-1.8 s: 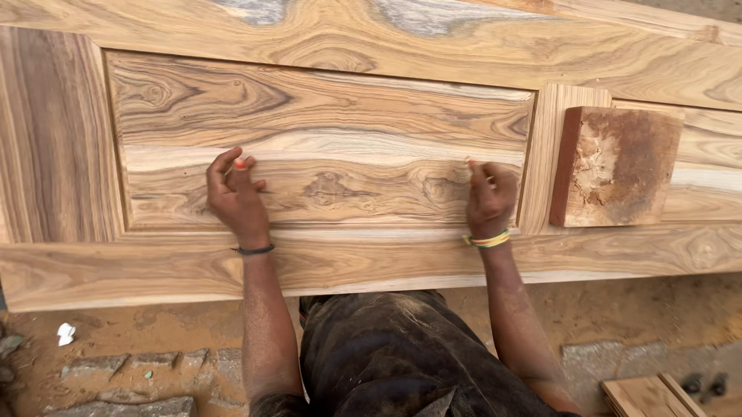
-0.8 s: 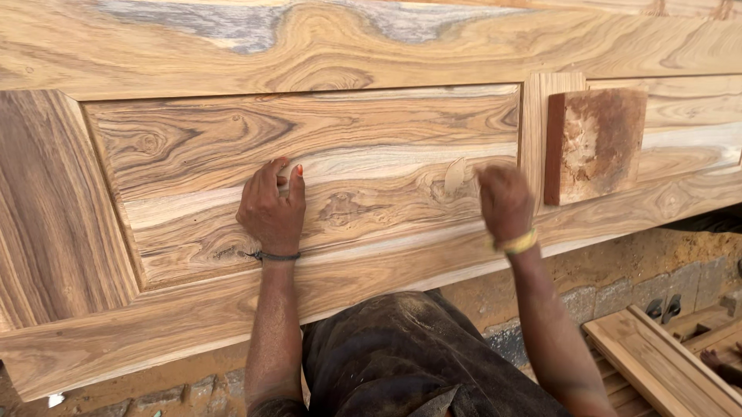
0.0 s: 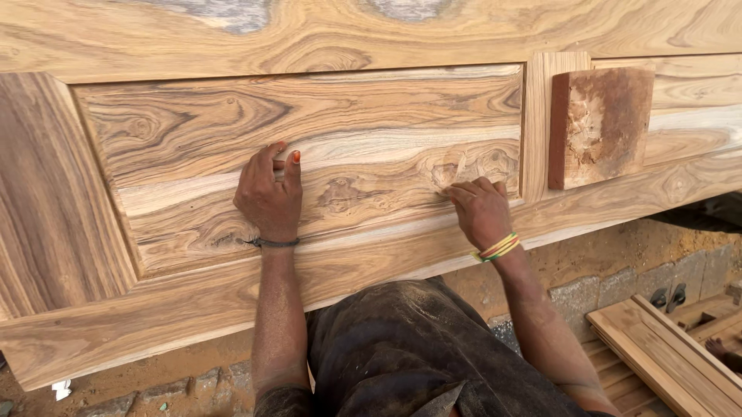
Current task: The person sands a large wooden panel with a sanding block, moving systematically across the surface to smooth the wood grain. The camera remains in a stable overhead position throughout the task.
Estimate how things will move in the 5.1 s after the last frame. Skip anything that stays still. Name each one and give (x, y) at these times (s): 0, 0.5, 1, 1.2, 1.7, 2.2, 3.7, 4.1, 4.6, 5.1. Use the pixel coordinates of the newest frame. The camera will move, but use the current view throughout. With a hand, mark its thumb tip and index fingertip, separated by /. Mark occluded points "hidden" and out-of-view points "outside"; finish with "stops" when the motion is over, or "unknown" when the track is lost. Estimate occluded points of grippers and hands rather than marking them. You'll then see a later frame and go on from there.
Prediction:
small flat putty scraper: (448, 192) (466, 156) (460, 178) (478, 156) (490, 163) (438, 175) (475, 189) (491, 174) (518, 149) (457, 180)
left hand: (297, 151)/(282, 147) (309, 150)/(288, 145) (330, 154)/(300, 141) (332, 155)/(302, 142) (343, 151)/(318, 134) (335, 152)/(312, 139) (332, 151)/(313, 143) (331, 151)/(310, 143) (330, 152)/(312, 143) (324, 150)/(309, 144)
right hand: (453, 192)/(444, 191) (472, 158)/(465, 156) (475, 180)/(468, 176) (487, 164)/(477, 155) (501, 164)/(499, 153) (439, 182)/(437, 178) (485, 200)/(484, 188) (501, 175)/(497, 169) (520, 151)/(513, 155) (464, 188)/(460, 180)

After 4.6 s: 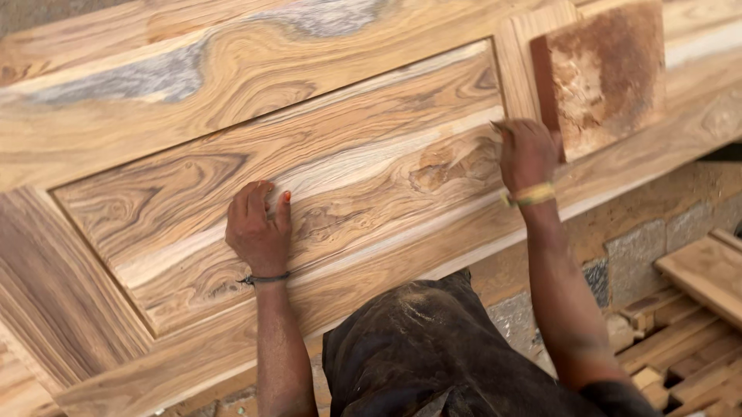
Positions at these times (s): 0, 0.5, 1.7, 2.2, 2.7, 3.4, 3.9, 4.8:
small flat putty scraper: (499, 127) (435, 178) (472, 198) (511, 162) (452, 185) (486, 186) (481, 181) (473, 183)
left hand: (287, 190)/(269, 186) (282, 189)/(268, 186) outside outside outside (362, 408)/(380, 394) (399, 388)/(403, 375) (408, 342)/(418, 320)
right hand: (500, 129)/(495, 134) (442, 185)/(437, 177) (477, 203)/(467, 185) (510, 166)/(506, 162) (452, 188)/(452, 179) (497, 190)/(488, 178) (490, 184)/(483, 181) (471, 185)/(474, 181)

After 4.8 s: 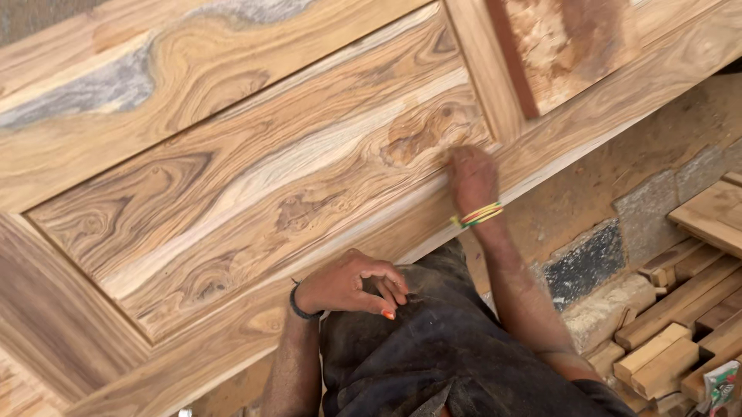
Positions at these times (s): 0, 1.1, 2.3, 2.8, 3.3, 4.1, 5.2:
small flat putty scraper: (450, 155) (495, 123) (402, 86) (339, 124) (353, 96) (402, 140) (365, 82)
left hand: (389, 313)/(402, 293) (172, 222)/(170, 212) (178, 214)/(189, 206) (183, 209)/(193, 206) (180, 209)/(190, 207) (188, 204)/(197, 199) (189, 204)/(197, 205)
right hand: (448, 157)/(451, 153) (505, 118)/(499, 104) (403, 88)/(400, 88) (344, 125)/(345, 122) (361, 90)/(351, 96) (413, 138)/(400, 131) (375, 81)/(369, 82)

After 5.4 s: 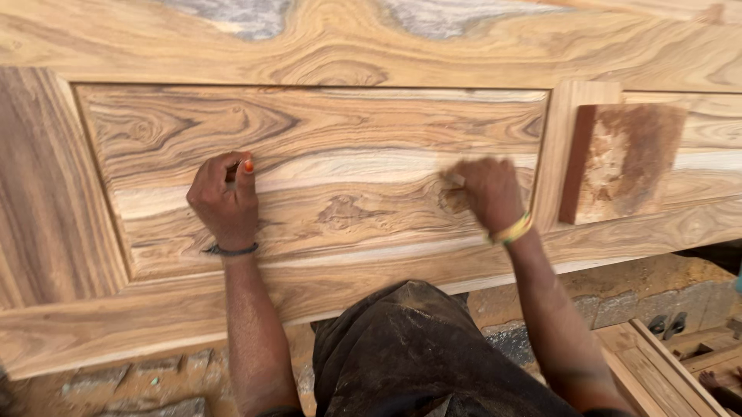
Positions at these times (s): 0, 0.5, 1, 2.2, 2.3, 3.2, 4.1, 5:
small flat putty scraper: (450, 177) (475, 140) (483, 216) (518, 193) (505, 193) (315, 218) (337, 222) (343, 224)
left hand: (249, 157)/(246, 158) (253, 156)/(249, 157) (260, 152)/(253, 156) (247, 280)/(230, 278) (222, 299)/(201, 302) outside outside outside
right hand: (456, 173)/(448, 173) (480, 147)/(474, 143) (488, 220)/(482, 211) (529, 198)/(520, 188) (518, 200)/(508, 187) (322, 235)/(315, 218) (344, 232)/(334, 220) (352, 236)/(346, 220)

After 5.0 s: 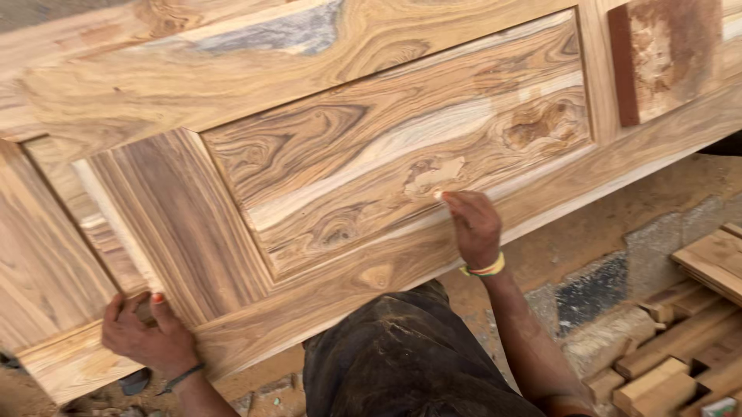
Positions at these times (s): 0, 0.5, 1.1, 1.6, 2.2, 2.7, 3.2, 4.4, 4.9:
small flat putty scraper: (442, 196) (503, 182) (442, 168) (471, 163) (418, 203) (439, 165) (426, 179) (396, 205) (472, 164)
right hand: (452, 204)/(445, 192) (506, 181)/(507, 174) (444, 174)/(443, 166) (474, 160)/(465, 161) (423, 206)/(420, 197) (450, 172)/(444, 159) (438, 183)/(427, 173) (408, 202)/(404, 198) (471, 159)/(473, 157)

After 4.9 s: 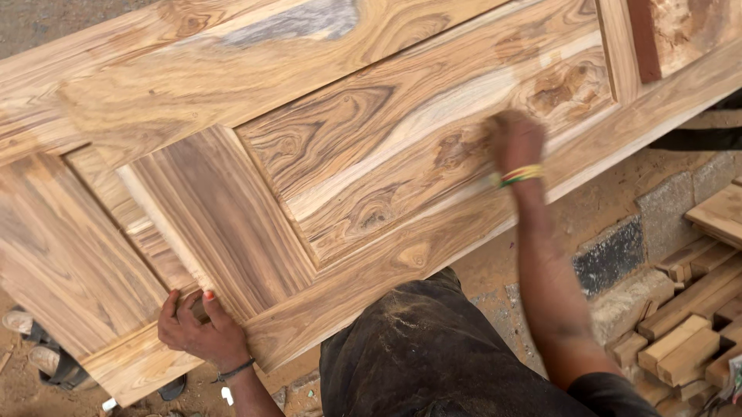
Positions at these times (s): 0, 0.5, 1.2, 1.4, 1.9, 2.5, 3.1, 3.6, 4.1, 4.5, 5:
small flat putty scraper: (492, 125) (430, 189) (548, 125) (518, 153) (540, 128) (497, 157) (541, 120) (467, 160) (541, 123) (445, 99) (343, 161)
left hand: (206, 293)/(200, 297) (206, 291)/(200, 302) (218, 306)/(200, 317) (225, 313)/(209, 328) (216, 319)/(206, 330) (209, 311)/(196, 326) (209, 308)/(200, 324) (217, 310)/(203, 319) (202, 303)/(186, 303) (178, 274)/(165, 270) (179, 273)/(166, 266)
right hand: (490, 120)/(492, 118) (440, 186)/(434, 180) (544, 129)/(544, 117) (514, 154)/(516, 140) (540, 136)/(537, 136) (496, 163)/(494, 156) (545, 122)/(542, 117) (466, 166)/(465, 159) (539, 123)/(533, 114) (459, 106)/(449, 96) (360, 168)/(340, 158)

